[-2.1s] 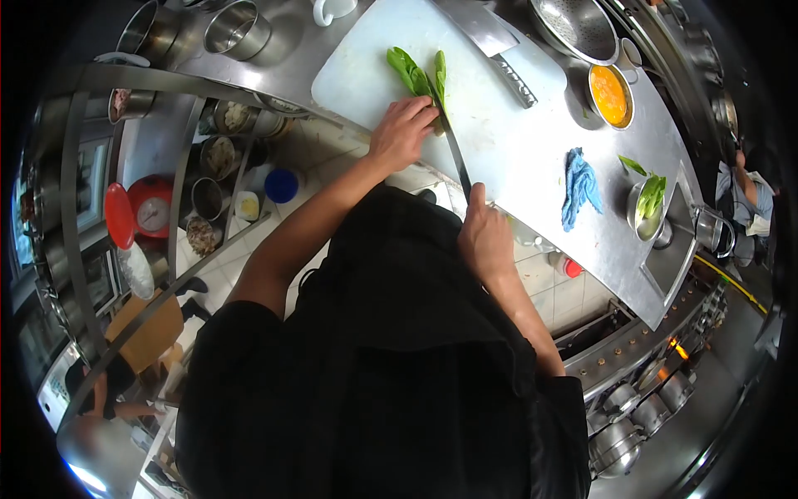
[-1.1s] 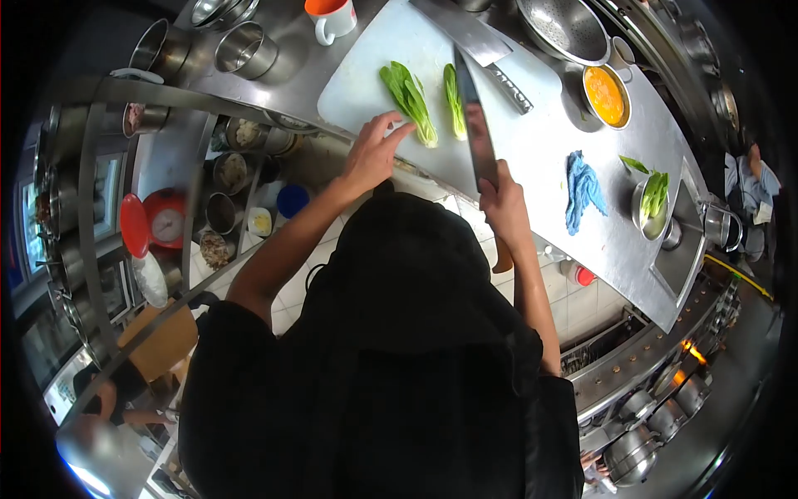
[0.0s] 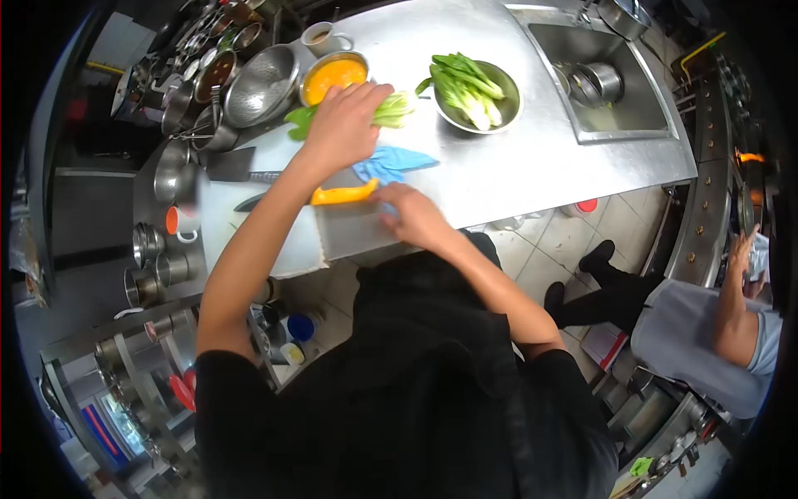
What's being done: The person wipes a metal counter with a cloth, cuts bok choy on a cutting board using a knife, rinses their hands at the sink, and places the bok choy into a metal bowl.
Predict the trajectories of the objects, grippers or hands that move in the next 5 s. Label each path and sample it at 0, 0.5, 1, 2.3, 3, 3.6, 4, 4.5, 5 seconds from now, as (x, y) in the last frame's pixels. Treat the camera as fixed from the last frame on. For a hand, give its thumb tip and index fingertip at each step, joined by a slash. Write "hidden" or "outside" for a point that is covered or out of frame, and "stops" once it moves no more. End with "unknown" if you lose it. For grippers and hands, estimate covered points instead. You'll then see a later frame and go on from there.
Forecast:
yellow-handled chef's knife: (305, 198) (305, 198) (304, 189) (332, 196) (349, 193) (352, 190) (346, 188) (309, 180) (405, 196)
bok choy: (349, 116) (443, 68) hidden hidden hidden hidden hidden hidden hidden
bok choy half: hidden hidden (222, 237) (242, 204) (253, 209) (256, 208) stops
left hand: (371, 127)/(389, 90) (459, 90)/(488, 74) (235, 249)/(236, 223) (250, 227)/(250, 217) (261, 230)/(261, 219) (264, 228)/(264, 216) (265, 227)/(265, 215) (267, 227)/(268, 214) (243, 262)/(239, 249)
right hand: (385, 217)/(376, 197) (533, 198)/(530, 185) (345, 209)/(321, 196) (289, 241)/(283, 227) (303, 234)/(297, 224) (305, 223)/(299, 216) (301, 220)/(295, 213) (286, 208)/(280, 201) (370, 236)/(363, 221)

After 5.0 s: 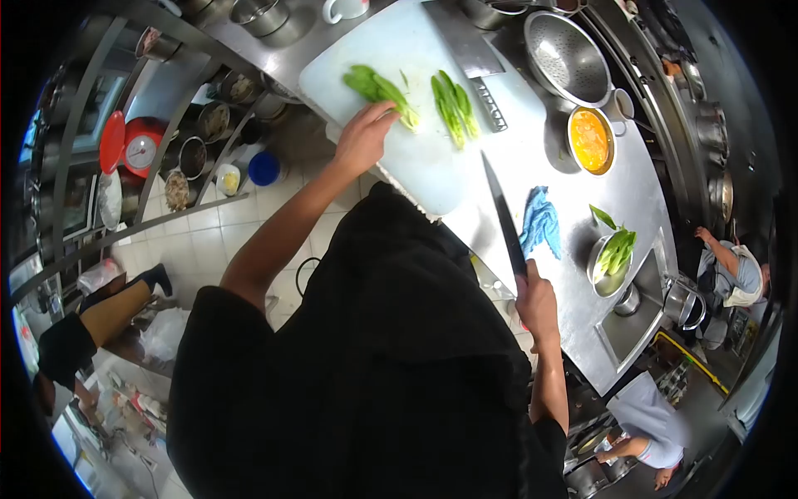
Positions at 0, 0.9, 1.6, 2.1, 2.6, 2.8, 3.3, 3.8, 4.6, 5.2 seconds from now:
yellow-handled chef's knife: (510, 235) (446, 170) (412, 107) (453, 183) (507, 233) (519, 249) (506, 233) (535, 167) (532, 181) (532, 181)
bok choy half: (454, 107) (454, 107) (454, 107) (454, 107) (454, 107) (454, 107) (442, 124) (478, 146) (645, 303) hidden
bok choy half: (382, 95) (403, 100) (400, 98) (404, 103) (422, 125) (426, 124) (431, 120) (473, 143) (644, 301) hidden
left hand: (383, 128)/(399, 116) (405, 136)/(417, 132) (401, 136)/(415, 131) (398, 139)/(410, 135) (411, 154)/(435, 153) (422, 144)/(440, 146) (438, 130)/(468, 131) (488, 167)/(512, 157) (639, 333)/(638, 332) (651, 343)/(653, 340)
right hand: (520, 278)/(525, 262) (461, 210)/(460, 185) (439, 156)/(439, 141) (475, 238)/(477, 213) (508, 267)/(517, 251) (515, 287)/(526, 274) (499, 279)/(515, 268) (545, 231)/(560, 215) (608, 376)/(603, 373) (677, 311)/(678, 307)

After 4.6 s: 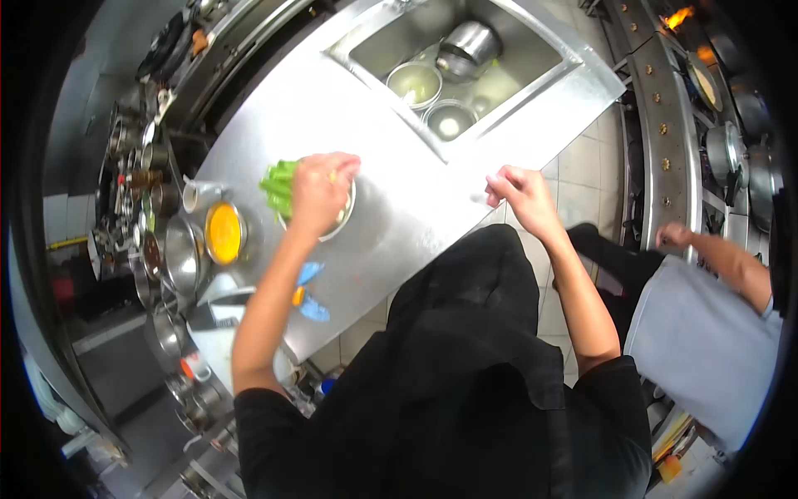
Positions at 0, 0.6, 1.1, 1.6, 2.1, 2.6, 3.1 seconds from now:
metal bowl for bok choy: (317, 203) (317, 203) (317, 203) (317, 203) (317, 203) (311, 198) (270, 252)
left hand: (355, 165)/(357, 165) (456, 44)/(454, 39) (455, 30)/(455, 32) (476, 57)/(463, 46) (498, 177)/(484, 154) (462, 403)/(453, 398) (404, 430)/(395, 424)
right hand: (492, 177)/(487, 185) outside (434, 22)/(430, 13) (441, 55)/(437, 57) (496, 62)/(481, 54) (340, 190)/(346, 197) (304, 250)/(299, 243)

